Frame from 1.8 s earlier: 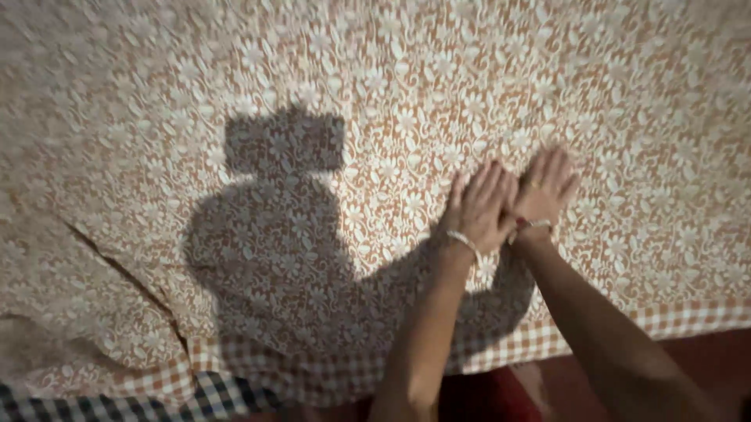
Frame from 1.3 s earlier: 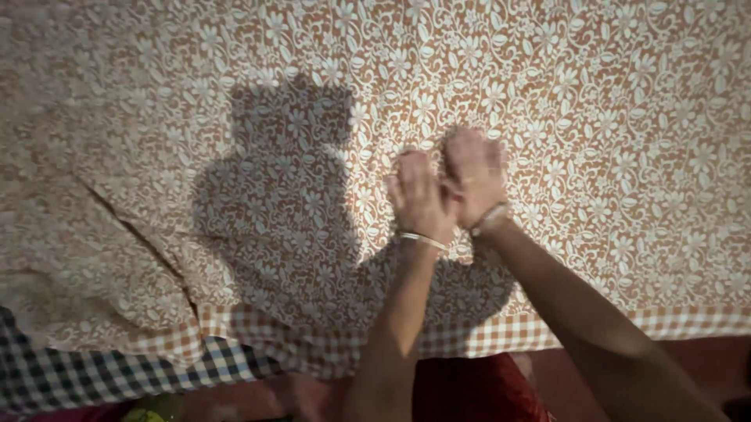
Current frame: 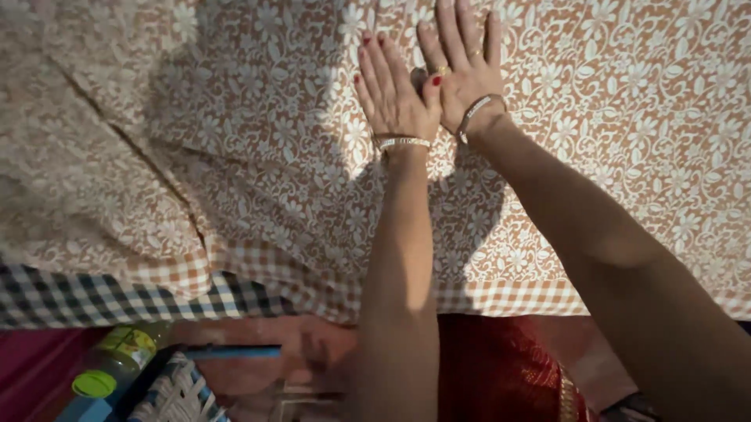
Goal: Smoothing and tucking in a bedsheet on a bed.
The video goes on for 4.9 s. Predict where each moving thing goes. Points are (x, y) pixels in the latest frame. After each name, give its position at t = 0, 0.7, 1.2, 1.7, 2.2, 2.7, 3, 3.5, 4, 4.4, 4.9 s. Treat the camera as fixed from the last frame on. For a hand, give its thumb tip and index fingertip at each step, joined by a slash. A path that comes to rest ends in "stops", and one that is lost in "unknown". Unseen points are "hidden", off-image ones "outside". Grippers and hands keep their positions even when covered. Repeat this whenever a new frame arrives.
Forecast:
orange and white floral bedsheet with checked border: (440, 105) (393, 148) (368, 162) (361, 167) (369, 178) (342, 190) (335, 189) (331, 189) (312, 194) (306, 187) (321, 186)
left hand: (441, 76)/(386, 37) (340, 148)/(316, 136) (283, 176)/(280, 182) (321, 194)/(318, 199) (408, 274)/(397, 241) (371, 308)/(348, 275) (361, 312)/(341, 285) (307, 288)/(302, 279) (271, 325)/(273, 319) (264, 320)/(272, 317) (395, 310)/(380, 271)
right hand: (421, 76)/(427, 22) (390, 206)/(411, 161) (383, 219)/(395, 180) (359, 246)/(369, 207) (407, 264)/(434, 238) (355, 294)/(347, 272) (351, 308)/(348, 286) (327, 341)/(321, 324) (321, 342)/(319, 334) (329, 348)/(324, 334) (384, 278)/(398, 260)

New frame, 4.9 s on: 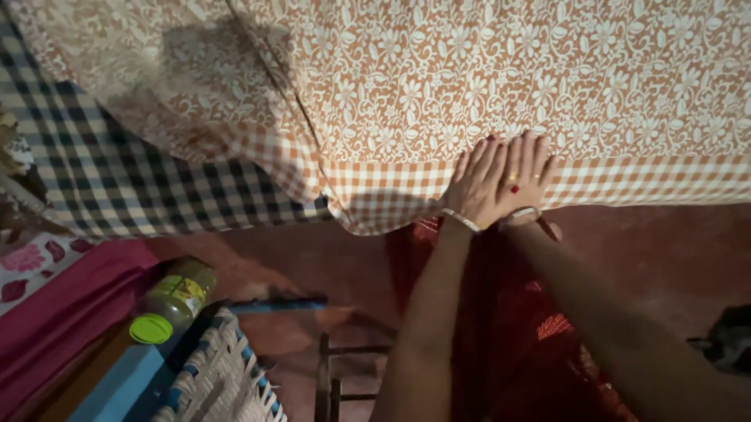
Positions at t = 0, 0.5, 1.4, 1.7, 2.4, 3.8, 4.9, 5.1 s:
orange and white floral bedsheet with checked border: (440, 59) (468, 56) (498, 21) (498, 19) outside outside outside outside
left hand: (517, 184)/(500, 145) (454, 174)/(421, 153) (566, 78)/(539, 25) (526, 44)/(496, 2) outside outside (439, 41)/(419, 16) (384, 54)/(358, 35)
right hand: (496, 161)/(517, 135) (471, 159)/(485, 119) (558, 14)/outside (511, 34)/outside outside outside (435, 75)/(428, 27) (382, 86)/(360, 40)

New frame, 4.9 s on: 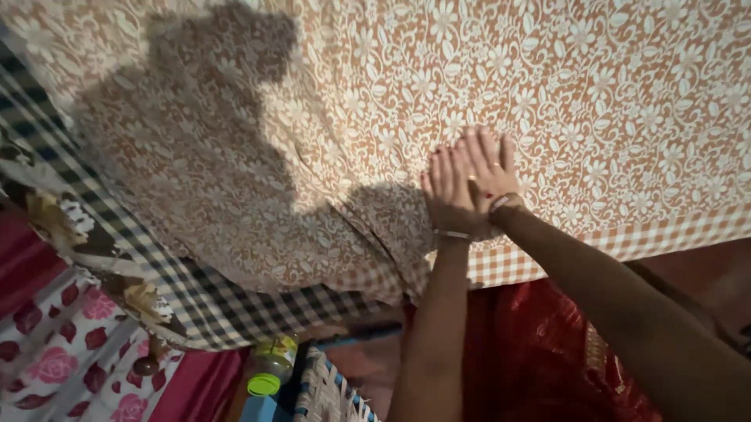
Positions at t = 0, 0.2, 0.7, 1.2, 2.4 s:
orange and white floral bedsheet with checked border: (446, 117) (445, 134) (479, 162) (445, 179) (392, 203)
left hand: (481, 182)/(454, 150) (432, 201)/(401, 177) (509, 265)/(477, 233) (442, 283)/(406, 264) (378, 293)/(359, 262)
right hand: (475, 180)/(460, 141) (428, 203)/(401, 172) (483, 257)/(483, 223) (450, 286)/(422, 267) (406, 300)/(406, 291)

